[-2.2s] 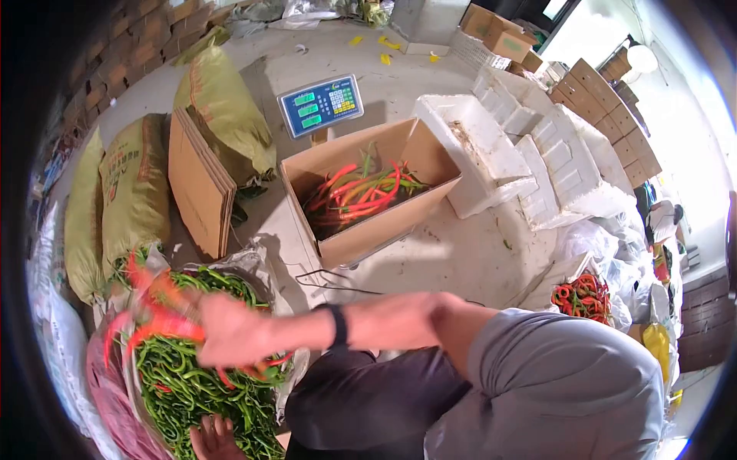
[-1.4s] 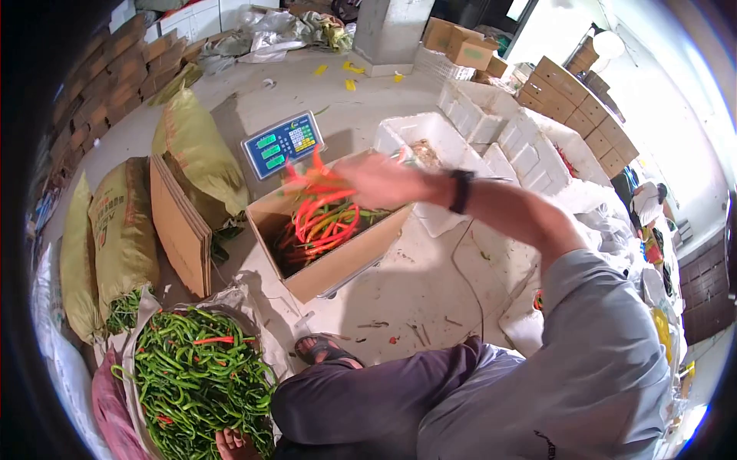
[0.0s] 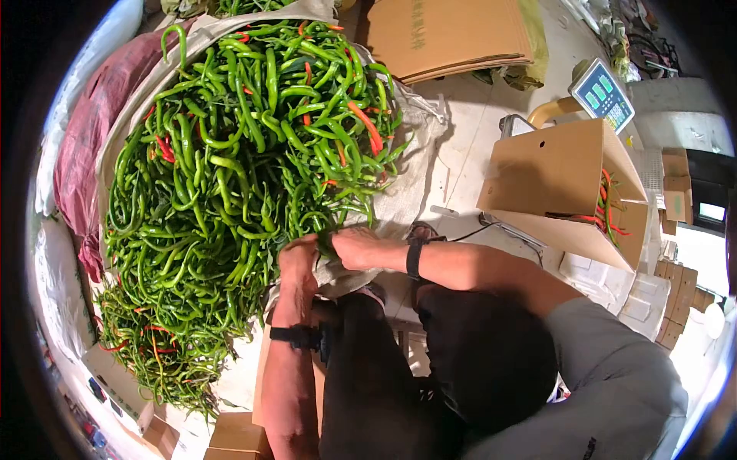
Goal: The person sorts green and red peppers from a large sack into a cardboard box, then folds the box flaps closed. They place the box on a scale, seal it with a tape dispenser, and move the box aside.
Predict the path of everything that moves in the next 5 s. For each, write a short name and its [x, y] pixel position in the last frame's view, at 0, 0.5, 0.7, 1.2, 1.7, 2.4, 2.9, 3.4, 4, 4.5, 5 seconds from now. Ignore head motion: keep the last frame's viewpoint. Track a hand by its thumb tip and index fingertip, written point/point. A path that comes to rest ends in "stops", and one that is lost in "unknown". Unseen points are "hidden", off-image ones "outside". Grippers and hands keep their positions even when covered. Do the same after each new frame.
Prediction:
bunch of red and green peppers: hidden hidden hidden [318, 256] [250, 295] [271, 239] [279, 178] [220, 239] [323, 222] [294, 280] [279, 277]
short green pepper: hidden hidden hidden hidden hidden hidden hidden hidden [372, 246] [435, 196] hidden
left hand: [307, 244]/[311, 236] [307, 234]/[306, 232] [311, 223]/[318, 220] [308, 241]/[308, 236] [293, 309]/[281, 300] [289, 220]/[290, 206] [303, 172]/[295, 170] [236, 213]/[239, 213] [326, 213]/[329, 214] [283, 250]/[292, 243] [276, 250]/[276, 256]
right hand: [350, 250]/[345, 246] [383, 230]/[379, 227] [389, 228]/[384, 226] [378, 220]/[370, 211] [338, 209]/[343, 191] [337, 198]/[338, 182] [334, 201]/[332, 192] [355, 183]/[354, 192] [346, 207]/[343, 217] [431, 215]/[434, 219] [348, 203]/[345, 198]

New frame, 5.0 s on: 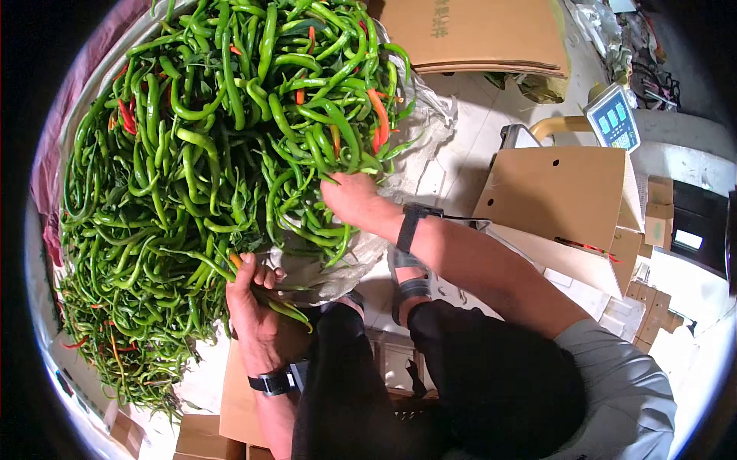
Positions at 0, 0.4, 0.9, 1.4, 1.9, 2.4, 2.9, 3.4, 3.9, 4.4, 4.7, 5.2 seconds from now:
bunch of red and green peppers: [251, 287] [250, 284] [262, 280] [272, 275] [263, 280] [271, 258] [296, 225] [298, 234] [300, 232] [297, 230] [279, 240] [292, 228]
curved red-tipped green pepper: hidden [328, 200] [370, 238] [452, 193] [457, 195] [463, 196] stops
long orange-green pepper: [335, 139] [335, 139] [335, 139] [335, 139] [338, 138] [364, 130] [312, 207] [316, 242] [317, 244] hidden hidden hidden
pair of red-orange peppers: [379, 118] [379, 118] [379, 118] [379, 118] [379, 118] [379, 118] [379, 118] [382, 134] [472, 94] [294, 199] [255, 219] [271, 201]
slender orange-red pepper: hidden hidden hidden [385, 97] [385, 97] [385, 97] [385, 97] [385, 97] [385, 97] [385, 97] [383, 96] [451, 117]
left hand: [248, 255]/[248, 261] [243, 256]/[250, 252] [259, 257]/[262, 246] [264, 256]/[266, 245] [260, 259]/[274, 252] [265, 221]/[282, 215] [293, 195]/[301, 177] [295, 209]/[301, 208] [314, 217]/[316, 204] [321, 241]/[309, 220] [293, 248]/[285, 234] [304, 228]/[302, 218]
right hand: [334, 200]/[332, 194] [343, 207]/[350, 199] [395, 223]/[390, 216] [443, 194]/[446, 183] [339, 154]/[351, 154] [410, 172]/[394, 193] [352, 232]/[349, 256] [383, 140]/[392, 141] [457, 94]/[460, 104] [364, 152]/[368, 153] [399, 104]/[400, 96] [490, 139]/[506, 141]

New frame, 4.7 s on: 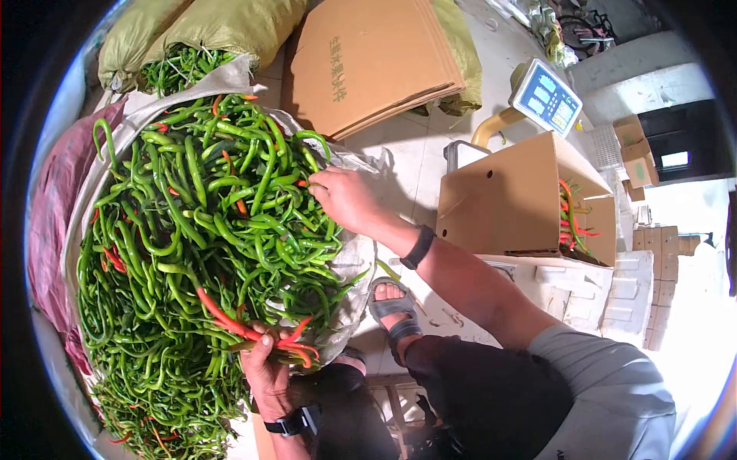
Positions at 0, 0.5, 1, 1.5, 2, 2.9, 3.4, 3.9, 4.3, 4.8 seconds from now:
bunch of red and green peppers: [256, 333] [261, 324] [264, 318] [269, 318] [261, 325] [240, 345] [234, 340] [237, 400] [243, 370] [263, 335]
pair of red-orange peppers: [234, 322] [240, 307] [242, 302] [247, 301] hidden hidden hidden hidden hidden hidden
slender orange-red pepper: [305, 183] [347, 197] [341, 205] [374, 227] [254, 310] hidden hidden hidden hidden hidden
left hand: [267, 338]/[260, 327] [269, 322]/[267, 313] [270, 313]/[269, 305] [285, 317]/[280, 312] [286, 330]/[274, 313] [256, 344]/[247, 332] [248, 346]/[244, 329] [241, 411]/[230, 383] [246, 379]/[239, 356] [264, 325]/[266, 318]
right hand: [316, 189]/[315, 180] [380, 208]/[394, 204] [359, 200]/[365, 187] [369, 215]/[372, 217] [271, 302]/[276, 302] [260, 234]/[277, 240] [280, 353]/[284, 340] [347, 209]/[346, 207] [328, 223]/[331, 222] [346, 273]/[356, 264]

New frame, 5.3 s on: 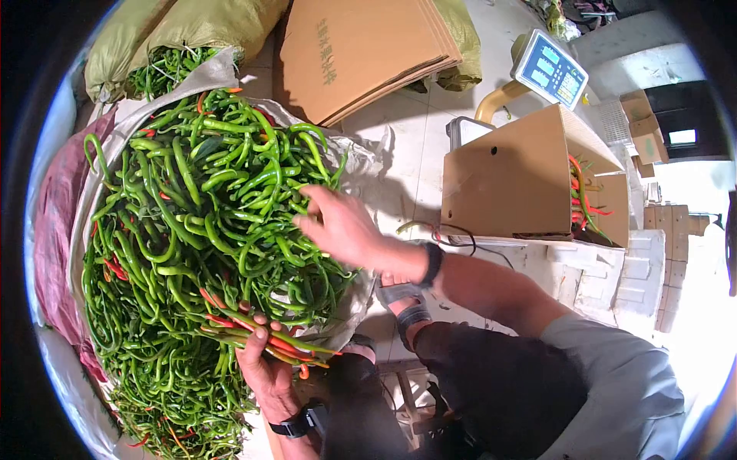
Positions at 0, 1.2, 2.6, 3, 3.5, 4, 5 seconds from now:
bunch of red and green peppers: [263, 333] [268, 317] [266, 354] [264, 351] [267, 355] [274, 324] [265, 349]
left hand: [260, 330]/[247, 308] [280, 318]/[268, 295] [269, 352]/[253, 323] [271, 352]/[257, 322] [268, 358]/[256, 327] [291, 334]/[273, 299] [263, 355]/[250, 323]
right hand: [295, 228]/[305, 207] [331, 349]/[306, 344] [333, 221]/[332, 221] [321, 230]/[319, 225] [331, 226]/[334, 224] [277, 275]/[285, 284] [370, 241]/[381, 245]

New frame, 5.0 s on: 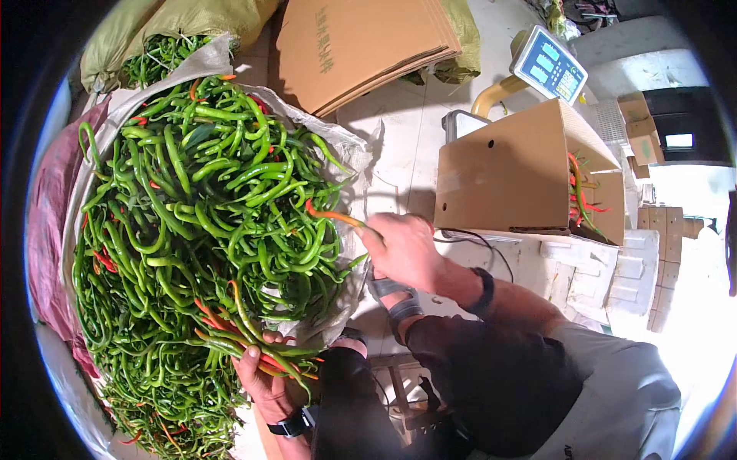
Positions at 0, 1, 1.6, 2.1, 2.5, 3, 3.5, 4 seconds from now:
bunch of red and green peppers: [256, 343] [256, 310] [489, 89] [626, 197] [609, 224] [573, 198] stops
green pepper with orange hooked tip: [343, 220] [297, 320] hidden hidden hidden hidden hidden hidden
left hand: [253, 349]/[240, 316] [252, 318]/[236, 265] [599, 184]/[578, 67] [658, 217]/[672, 182] [637, 246]/[652, 232] [613, 202]/[618, 191] [365, 235]/[357, 222] [333, 371]/[319, 350]
right hand: [363, 232]/[374, 237] [335, 347]/[349, 343] [490, 344]/[486, 340] [464, 348]/[461, 344] [460, 354]/[460, 348] [456, 347]/[456, 346] [467, 325]/[463, 323] [619, 262]/[634, 221]

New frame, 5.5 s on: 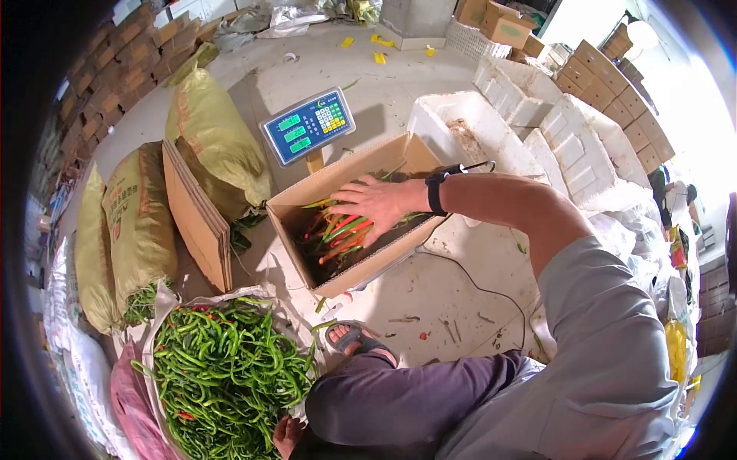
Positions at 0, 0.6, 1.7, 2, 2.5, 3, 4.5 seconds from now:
left hand: [288, 421]/[288, 416] [285, 441]/[280, 436] [323, 444]/[319, 439] [329, 449]/[326, 443] [314, 391]/[305, 381] [315, 241]/[299, 201] [391, 232]/[383, 193]
right hand: [370, 244]/[333, 210] [375, 247]/[353, 218] [470, 321]/[471, 318] [482, 309]/[483, 305] [462, 203]/[461, 201] [421, 144]/[414, 139] [422, 212]/[411, 194]

